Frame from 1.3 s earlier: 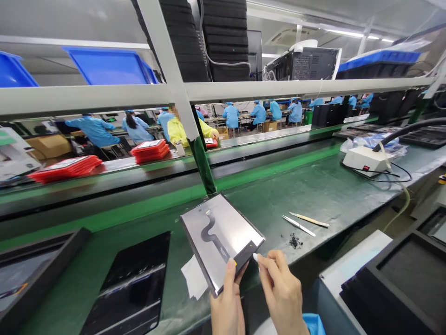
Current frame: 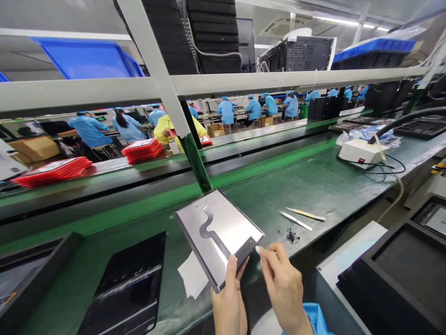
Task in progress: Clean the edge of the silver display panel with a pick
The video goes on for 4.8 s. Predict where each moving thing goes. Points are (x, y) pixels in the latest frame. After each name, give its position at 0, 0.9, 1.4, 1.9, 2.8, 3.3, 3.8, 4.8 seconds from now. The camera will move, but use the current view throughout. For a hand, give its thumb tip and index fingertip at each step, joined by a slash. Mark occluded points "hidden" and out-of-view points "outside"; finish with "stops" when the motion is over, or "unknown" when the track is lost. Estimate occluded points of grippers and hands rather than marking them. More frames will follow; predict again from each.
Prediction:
small white wipe: (259, 249) (255, 253) (259, 248) (260, 248) (258, 257) (260, 257) (263, 254) (261, 260)
right hand: (265, 258)/(256, 254) (264, 260)/(254, 255) (266, 258)/(257, 254) (267, 259)/(257, 253) (267, 256)/(257, 260) (267, 261)/(257, 261) (268, 259)/(259, 260) (265, 253)/(261, 267)

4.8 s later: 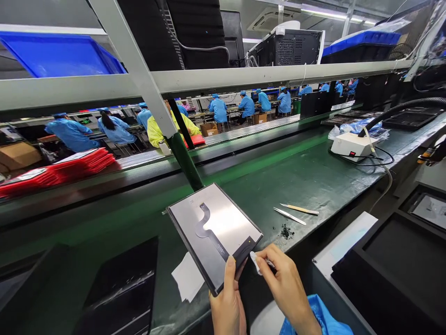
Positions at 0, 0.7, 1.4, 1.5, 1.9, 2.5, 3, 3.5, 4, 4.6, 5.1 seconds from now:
silver display panel: (214, 234) (214, 236) (223, 240) (224, 240) (225, 240) (223, 240) (238, 238) (249, 246) (247, 247) (216, 263) (217, 269)
small white wipe: (254, 260) (258, 256) (269, 250) (267, 252) (264, 252) (294, 217) (291, 195) (295, 194) stops
left hand: (231, 254)/(222, 245) (231, 254)/(222, 244) (232, 256)/(223, 247) (232, 256)/(225, 246) (232, 257)/(223, 245) (229, 259)/(222, 251) (227, 263)/(228, 253) (231, 298)/(248, 269) (242, 330)/(251, 293) (223, 275)/(227, 290) (235, 273)/(246, 274)
right hand: (260, 252)/(256, 266) (261, 250)/(257, 265) (272, 247)/(268, 254) (269, 251)/(267, 258) (267, 250)/(263, 260) (294, 215)/(292, 217) (284, 187)/(286, 196) (263, 240)/(262, 232) (256, 238)/(257, 233) (262, 212)/(261, 209) (288, 260)/(283, 258)

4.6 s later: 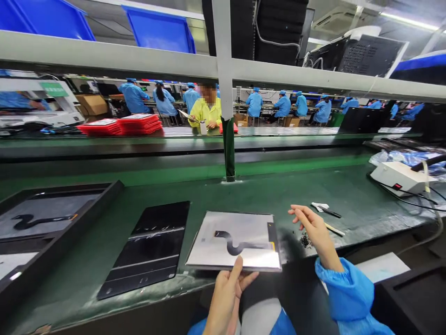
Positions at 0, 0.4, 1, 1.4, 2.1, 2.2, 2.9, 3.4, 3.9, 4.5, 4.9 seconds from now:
silver metal tweezers: (312, 226) (312, 226) (312, 226) (304, 216) (292, 274) (292, 272) (292, 272) (289, 271) stops
left hand: (242, 253)/(243, 267) (251, 256)/(260, 261) (264, 268)/(273, 254) (264, 273)/(273, 255) (263, 273)/(275, 260) (263, 271)/(273, 262) stops
right hand: (291, 211)/(287, 209) (303, 265)/(296, 262) (323, 235)/(320, 237) (307, 214)/(308, 223) (295, 278)/(290, 281) (296, 274)/(290, 279) (295, 275)/(290, 281) (294, 272)/(289, 281) (287, 270)/(294, 286) (286, 265)/(290, 282) (286, 267)/(289, 282)

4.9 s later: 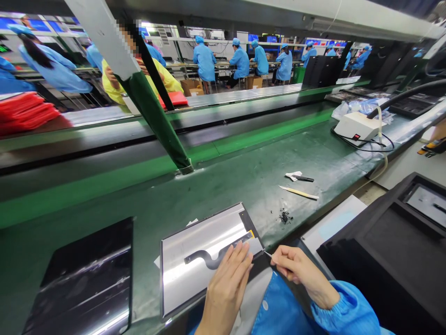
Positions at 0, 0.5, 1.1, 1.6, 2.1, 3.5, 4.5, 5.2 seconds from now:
silver metal tweezers: (269, 255) (269, 255) (271, 253) (274, 252) (282, 250) (305, 231) (317, 218) (327, 211)
left hand: (245, 266)/(255, 255) (247, 265)/(255, 256) (247, 266)/(254, 254) (248, 265)/(252, 250) (247, 264)/(235, 235) stops
right hand: (269, 255)/(274, 264) (269, 255)/(274, 265) (271, 253)/(274, 264) (276, 251)/(277, 263) (283, 248)/(283, 260) (304, 230)/(307, 243) (317, 219)/(314, 227) (326, 212)/(322, 217)

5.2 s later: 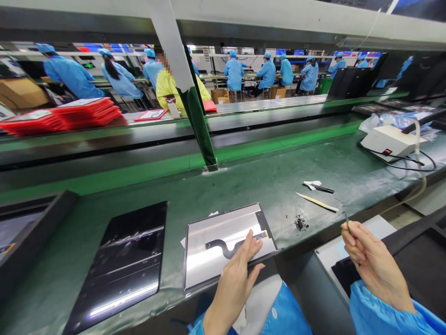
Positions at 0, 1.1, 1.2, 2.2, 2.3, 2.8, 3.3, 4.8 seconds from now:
silver metal tweezers: (347, 222) (373, 213) (378, 211) (264, 255) (260, 260) hidden hidden (266, 265)
left hand: (259, 261)/(251, 231) (255, 262)/(250, 231) (256, 263)/(250, 231) (260, 244)/(262, 249) (260, 239)/(263, 244) (257, 257)/(262, 265) (255, 259)/(261, 267) (243, 269)/(245, 246)
right hand: (346, 222)/(341, 228) (369, 211)/(367, 217) (374, 211)/(371, 216) (263, 255)/(273, 271) (260, 259)/(270, 275) (262, 264)/(265, 279) (262, 266)/(265, 280) (267, 264)/(264, 274)

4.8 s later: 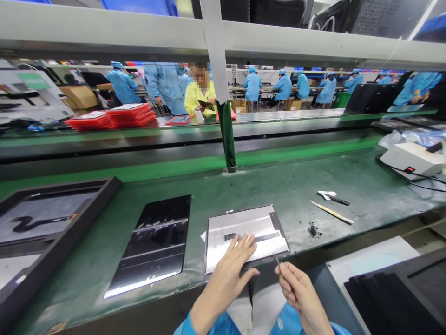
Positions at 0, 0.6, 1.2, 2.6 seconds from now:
silver metal tweezers: (278, 264) (288, 261) (302, 253) (348, 235)
left hand: (255, 266)/(259, 244) (253, 267)/(253, 235) (250, 267)/(245, 229) (250, 268)/(245, 228)
right hand: (280, 262)/(275, 274) (290, 259)/(284, 271) (305, 253)/(298, 265) (346, 235)/(345, 246)

